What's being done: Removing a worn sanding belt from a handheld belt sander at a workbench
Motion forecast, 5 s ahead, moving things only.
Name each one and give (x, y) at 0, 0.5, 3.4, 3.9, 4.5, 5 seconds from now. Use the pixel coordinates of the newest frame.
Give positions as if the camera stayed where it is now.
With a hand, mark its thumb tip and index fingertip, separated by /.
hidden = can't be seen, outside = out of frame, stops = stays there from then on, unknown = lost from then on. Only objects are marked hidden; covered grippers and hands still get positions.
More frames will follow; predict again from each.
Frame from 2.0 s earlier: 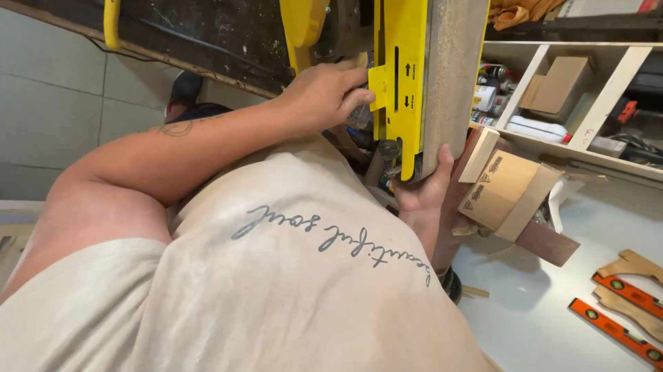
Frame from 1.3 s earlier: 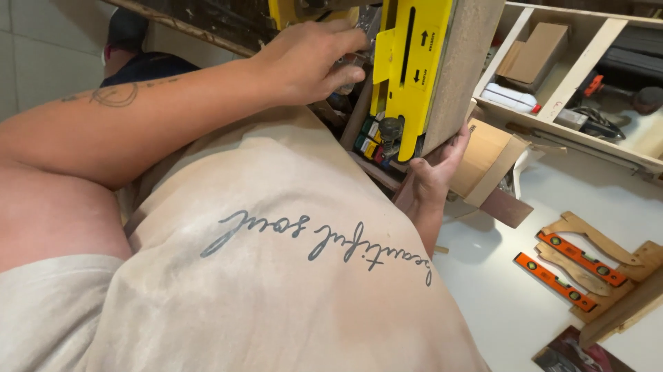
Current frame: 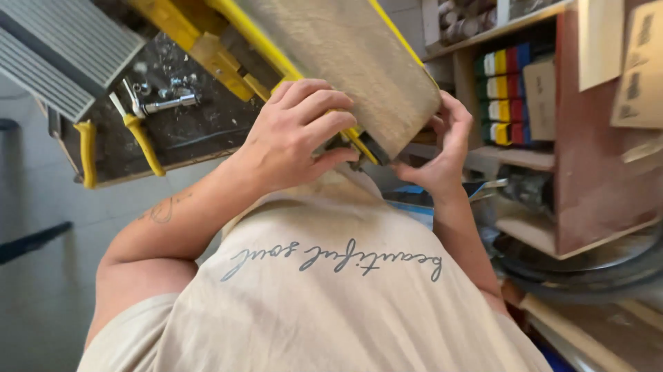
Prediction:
worn brown sanding belt: (347, 62) (359, 57) (355, 94) (365, 81) outside outside
left hand: (365, 154)/(352, 122) (412, 139)/(390, 97) (378, 65)/(359, 154) (384, 69)/(376, 149) outside/(355, 1) outside
right hand: (380, 158)/(442, 100) (413, 108)/(428, 107) unknown

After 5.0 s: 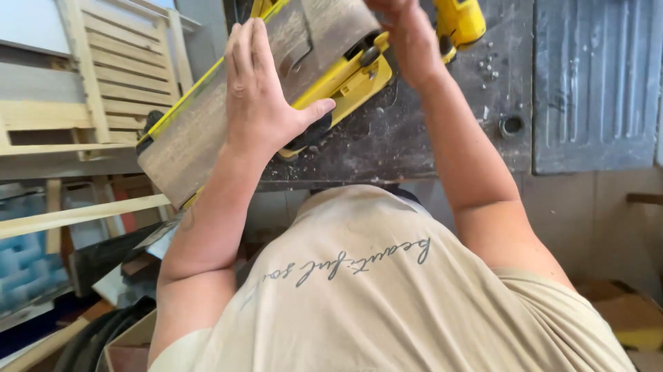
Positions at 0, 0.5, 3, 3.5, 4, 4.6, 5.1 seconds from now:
worn brown sanding belt: (271, 91) (264, 87) (247, 102) (230, 116) (189, 145) (176, 152) (177, 152)
left hand: (331, 103)/(260, 25) (353, 79)/(298, 2) outside (124, 178)/(115, 170) (206, 206)/(145, 167) (216, 198)/(151, 167) (156, 139)/(156, 134)
right hand: (395, 7)/outside (369, 64)/outside (345, 72)/outside (284, 178)/(229, 110) (212, 199)/(147, 150) (194, 197)/(143, 157) (190, 183)/(169, 131)

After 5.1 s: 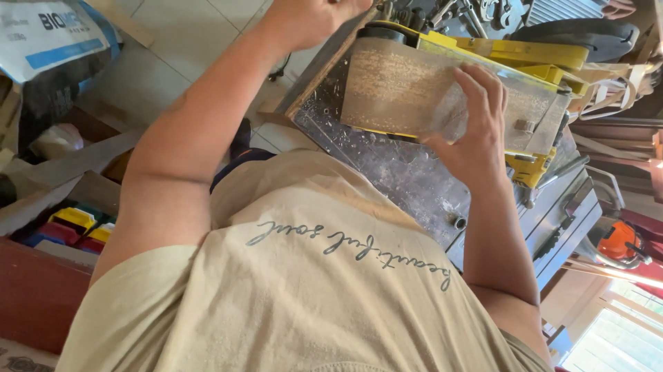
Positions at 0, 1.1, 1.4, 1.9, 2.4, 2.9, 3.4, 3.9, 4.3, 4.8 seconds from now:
worn brown sanding belt: (445, 98) (445, 100) (446, 99) (444, 98) (445, 98) (446, 100) (445, 98) (444, 103) (467, 98) (475, 106)
left hand: (361, 13)/(358, 4) (369, 105)/(360, 54) (368, 104)/(359, 54) (368, 105)/(359, 55) (367, 107)/(357, 56) (366, 107)/(358, 55) (368, 107)/(359, 55) (389, 99)/(368, 71) (395, 105)/(353, 72) (384, 140)/(355, 41)
right hand: (421, 131)/(453, 71) (415, 0)/(422, 33) (417, 10)/(416, 19) (413, 7)/(412, 27) (413, 18)/(411, 33) (411, 21)/(409, 32) (423, 22)/(413, 24) (420, 24)/(417, 28) (384, 152)/(417, 44) (378, 137)/(413, 54)

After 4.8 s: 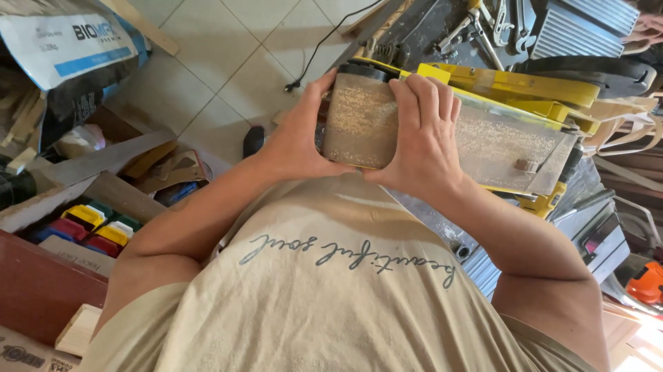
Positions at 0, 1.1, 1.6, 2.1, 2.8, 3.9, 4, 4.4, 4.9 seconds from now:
worn brown sanding belt: (461, 139) (429, 135) (429, 135) (429, 135) (429, 135) (429, 135) (429, 135) (434, 136) (452, 130)
left hand: (362, 168)/(337, 68) (360, 60)/(371, 39) (360, 58)/(370, 59) (354, 54)/(363, 54) (357, 57)/(369, 53) (358, 56)/(370, 57) (359, 58)/(371, 55) (331, 148)/(339, 59) (342, 158)/(336, 68)
right hand: (360, 163)/(395, 84) (399, 60)/(400, 69) (403, 61)/(399, 69) (401, 61)/(399, 64) (404, 39)/(399, 77) (403, 59)/(403, 61) (402, 59)/(402, 63) (363, 160)/(389, 83) (333, 158)/(387, 74)

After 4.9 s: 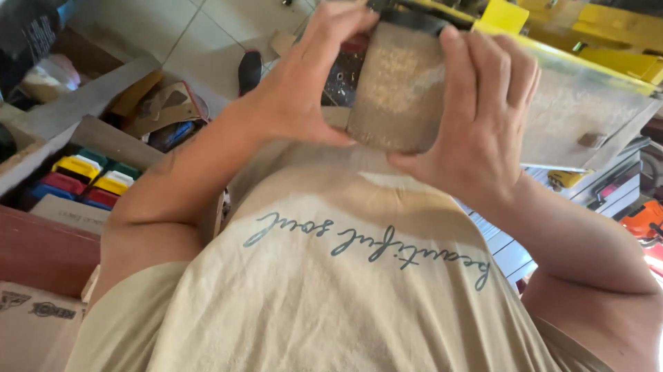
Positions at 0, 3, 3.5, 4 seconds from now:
worn brown sanding belt: (518, 109) hidden (500, 69) (495, 80)

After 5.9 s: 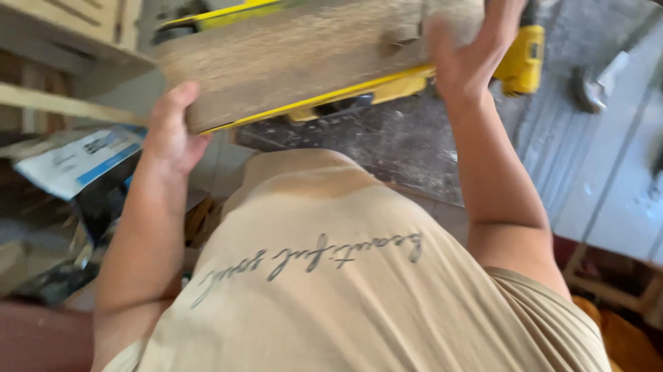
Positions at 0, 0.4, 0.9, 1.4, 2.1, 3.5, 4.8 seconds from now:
worn brown sanding belt: (321, 57) (335, 50) (319, 55) (335, 45) (335, 51) (324, 53) (330, 48)
left hand: (193, 89)/(204, 74) (219, 54)/(229, 56) (207, 65)/(236, 60) (244, 64)/(233, 55) (249, 70)/(213, 58) (276, 72)/(282, 1) (204, 152)/(191, 93)
right hand: (438, 15)/outside (253, 124)/(220, 16) (253, 122)/(202, 33) (274, 119)/(256, 27) (265, 128)/(237, 38) (307, 109)/outside (276, 160)/(268, 49)

